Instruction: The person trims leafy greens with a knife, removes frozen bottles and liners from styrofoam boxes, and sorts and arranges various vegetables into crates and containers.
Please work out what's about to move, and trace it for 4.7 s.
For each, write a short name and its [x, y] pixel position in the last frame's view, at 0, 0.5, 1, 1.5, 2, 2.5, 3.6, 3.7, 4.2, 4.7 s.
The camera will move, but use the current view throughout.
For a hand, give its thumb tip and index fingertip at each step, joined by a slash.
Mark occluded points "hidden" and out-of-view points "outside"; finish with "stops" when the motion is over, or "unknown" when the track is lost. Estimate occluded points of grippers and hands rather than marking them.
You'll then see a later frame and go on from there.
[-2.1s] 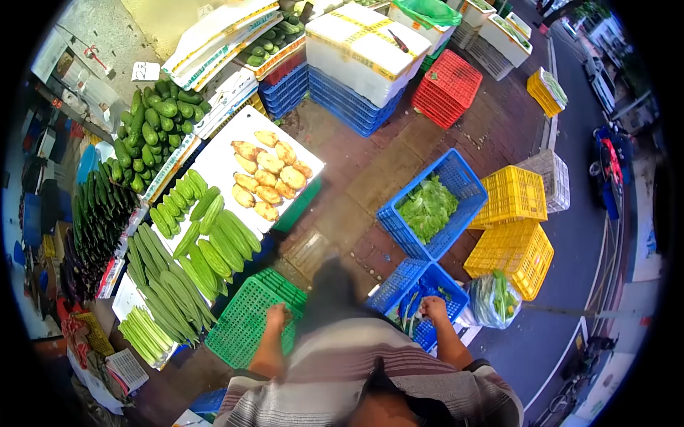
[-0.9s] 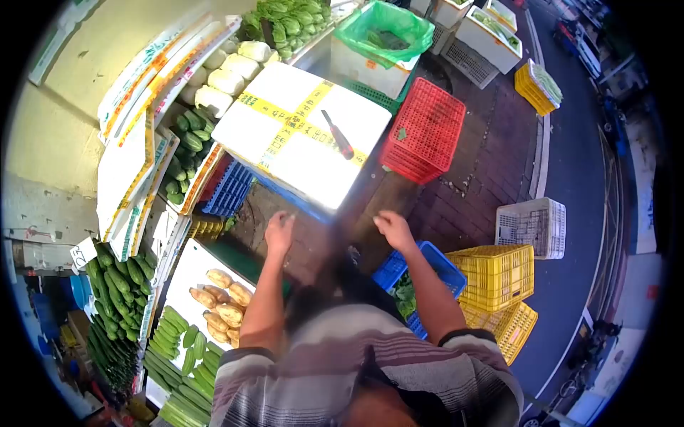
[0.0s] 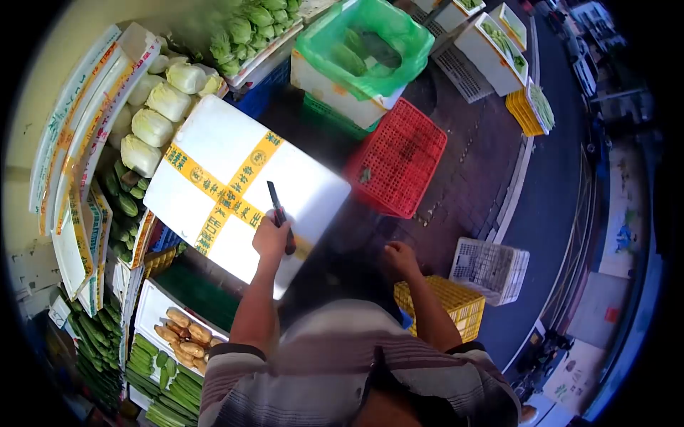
knife with red and black handle: [280, 216] [278, 198] [408, 87] [443, 113] [427, 126] [431, 151] [504, 189] [509, 201] [486, 283] [470, 317]
head of green lettuce: [347, 59] [347, 59] [347, 59] [347, 59] [346, 57] [358, 62] [488, 152] [487, 167] [486, 243] [476, 285]
left hand: [290, 223]/[274, 224] [288, 206]/[277, 209] [414, 99]/[404, 94] [374, 40]/[364, 44] [355, 46]/[331, 49] [357, 47]/[348, 51] [507, 150]/[508, 152] [504, 166]/[506, 169] [498, 243]/[506, 247] [487, 288]/[495, 292]
right hand: [386, 247]/[387, 245] [383, 179]/[381, 175] [406, 95]/[401, 94] [440, 97]/[437, 102] [420, 125]/[422, 129] [424, 145]/[424, 150] [506, 190]/[499, 188] [512, 199]/[505, 198] [497, 279]/[488, 281] [478, 322]/[474, 313]

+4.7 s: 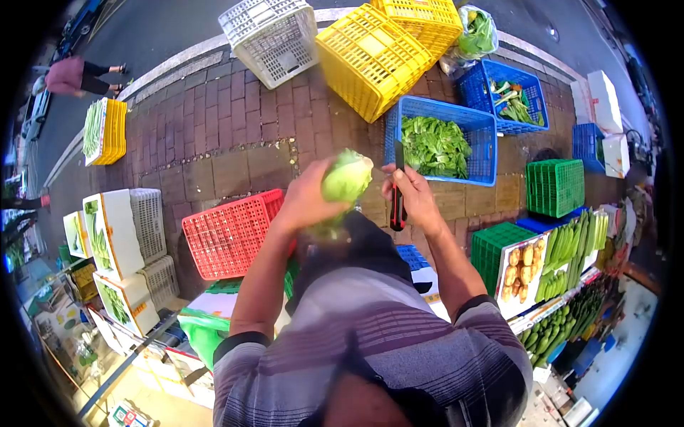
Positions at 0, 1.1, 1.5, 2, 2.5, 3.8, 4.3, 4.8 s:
knife with red and black handle: [398, 190] [431, 174] [435, 173] [438, 182] [469, 171] [366, 189] [362, 189] [413, 178]
head of green lettuce: [344, 185] [399, 172] [403, 170] [405, 173] [394, 186] [304, 168] [303, 161] [292, 167]
left hand: [345, 205]/[335, 159] [397, 190]/[403, 150] [399, 190]/[406, 149] [402, 188]/[409, 153] [396, 168]/[412, 160] [273, 169]/[291, 151] [266, 168]/[282, 148] [254, 162]/[279, 141]
right hand: [399, 169]/[385, 170] [434, 179]/[431, 163] [437, 178]/[432, 164] [436, 181]/[431, 167] [491, 147]/[468, 148] [350, 172]/[351, 174] [349, 165]/[349, 169] [413, 150]/[406, 155]

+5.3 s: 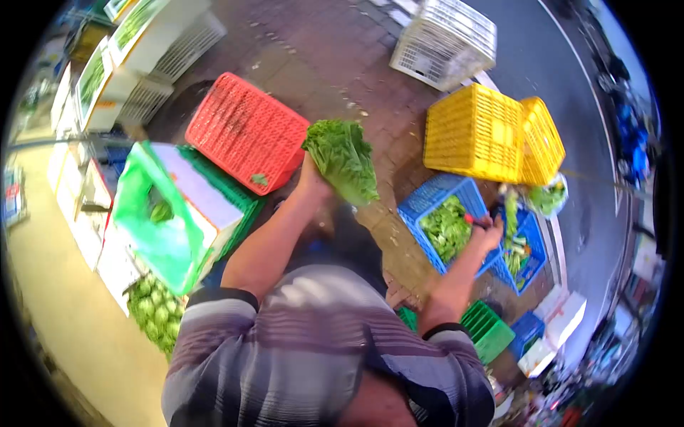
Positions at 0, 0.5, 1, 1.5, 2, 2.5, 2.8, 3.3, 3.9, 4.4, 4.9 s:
knife with red and black handle: [483, 222] [391, 205] [275, 185] [261, 188] [155, 228] [165, 205] [171, 204] [163, 218] [162, 225] [170, 221] [158, 231]
head of green lettuce: [342, 160] [187, 214] [160, 330] [158, 330] [165, 330] stops
head of green lettuce: [160, 211] [160, 211] [160, 211] [160, 211] [160, 211] [169, 208] [174, 204] [163, 219] [162, 230] [169, 232] [158, 250]
left hand: [319, 132]/[350, 130] [157, 226]/[159, 208] [155, 347]/[151, 331] [157, 330]/[165, 342] [163, 286]/[168, 289] [166, 288]/[169, 288] [166, 288]/[170, 289] [166, 289]/[171, 289] [165, 287]/[166, 292] [163, 245]/[173, 244] [156, 266]/[159, 265]
right hand: [499, 216]/[493, 219] [356, 205]/[359, 210] [252, 174]/[259, 175] [237, 183]/[247, 179] [145, 233]/[150, 227] [157, 214]/[157, 212] [162, 212]/[162, 209] [152, 221]/[147, 214] [146, 220]/[143, 208] [152, 218]/[156, 213] [147, 235]/[150, 224]

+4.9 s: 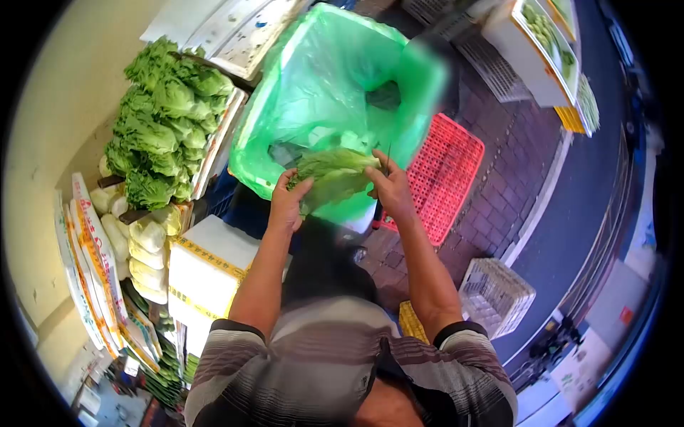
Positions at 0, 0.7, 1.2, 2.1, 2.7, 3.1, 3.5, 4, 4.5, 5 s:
knife with red and black handle: [382, 197] [454, 371] [411, 406] [388, 418] [391, 422] [399, 416] [383, 407] [401, 401] [398, 381] [426, 350]
head of green lettuce: [335, 175] [463, 331] [435, 378] [404, 404] [415, 398] [417, 401] [418, 396] [425, 382] [438, 360] [431, 323]
left hand: [310, 180]/[303, 170] [465, 324]/[470, 306] [446, 369]/[450, 361] [421, 403]/[414, 402] [425, 398]/[431, 391] [421, 399]/[432, 396] [425, 396]/[435, 389] [447, 373]/[431, 374] [451, 360]/[451, 353] [434, 313]/[443, 296]
right hand: [368, 169]/[373, 154] [470, 360]/[477, 348] [430, 403]/[433, 395] [399, 422]/[398, 419] [392, 421]/[392, 422] [403, 413]/[405, 413] [394, 417]/[393, 412] [420, 399]/[419, 395] [426, 374]/[419, 369] [447, 335]/[436, 333]

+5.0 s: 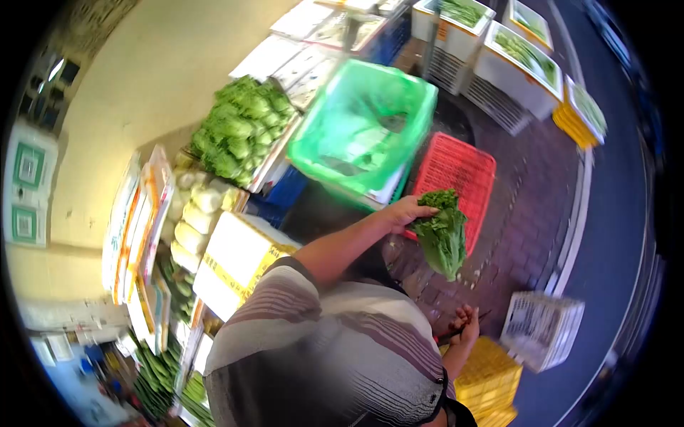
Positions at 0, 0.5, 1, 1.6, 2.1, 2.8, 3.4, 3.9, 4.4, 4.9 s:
knife with red and black handle: [457, 331] [446, 254] [439, 248] [417, 238] [413, 224] [399, 184] [404, 192] [399, 141] [436, 143] [412, 196]
head of green lettuce: [441, 232] [238, 149] [217, 145] [218, 142] [222, 147] stops
green plastic liner bag: [363, 128] [363, 128] [363, 128] [363, 128] [363, 128] [353, 118] [340, 111] [351, 94] [367, 92] [325, 155]
left hand: [437, 211]/[446, 204] [224, 144]/[229, 147] [211, 138]/[203, 149] [217, 140]/[210, 142] [272, 139]/[267, 141] [284, 110]/[287, 111] [259, 72]/[263, 74] [331, 115]/[339, 99] [325, 98]/[337, 95] [266, 155]/[272, 151]
right hand: [479, 309]/[466, 307] [450, 222]/[434, 229] [427, 210]/[420, 221] [398, 203]/[398, 210] [395, 180]/[406, 184] [390, 151]/[389, 154] [388, 166]/[393, 169] [369, 106]/[363, 110] [428, 107]/[426, 109] [401, 164]/[392, 171]

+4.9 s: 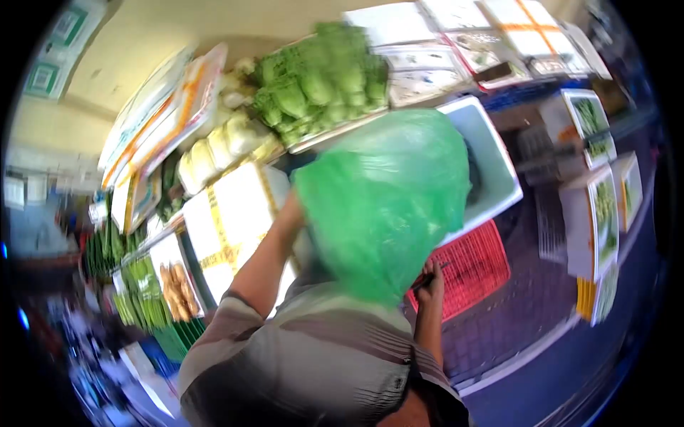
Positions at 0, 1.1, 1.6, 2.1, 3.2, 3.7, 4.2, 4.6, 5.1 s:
knife with red and black handle: [424, 280] [240, 215] stops
green plastic liner bag: [385, 203] [370, 203] [397, 225] [400, 219] [394, 182] [417, 174] [407, 165] stops
frozen bottle wrapped in newspaper: [394, 188] [394, 188] [394, 188] [425, 173] [459, 182] [496, 201] [467, 189] [444, 185] [431, 193]
left hand: [327, 180]/[335, 175] [318, 228]/[322, 220] [386, 230]/[388, 209] [389, 226]/[392, 219] [386, 162]/[385, 160] [434, 162]/[430, 145] [401, 117]/[399, 95] [453, 167]/[447, 158] [423, 162]/[430, 169]
right hand: [440, 259]/[428, 257] [324, 164]/[330, 152] [390, 226]/[388, 226] [431, 177]/[447, 167] [469, 173]/[465, 173] [502, 207]/[503, 205] [472, 193]/[476, 187] [465, 183]/[468, 179] [473, 186]/[473, 185]

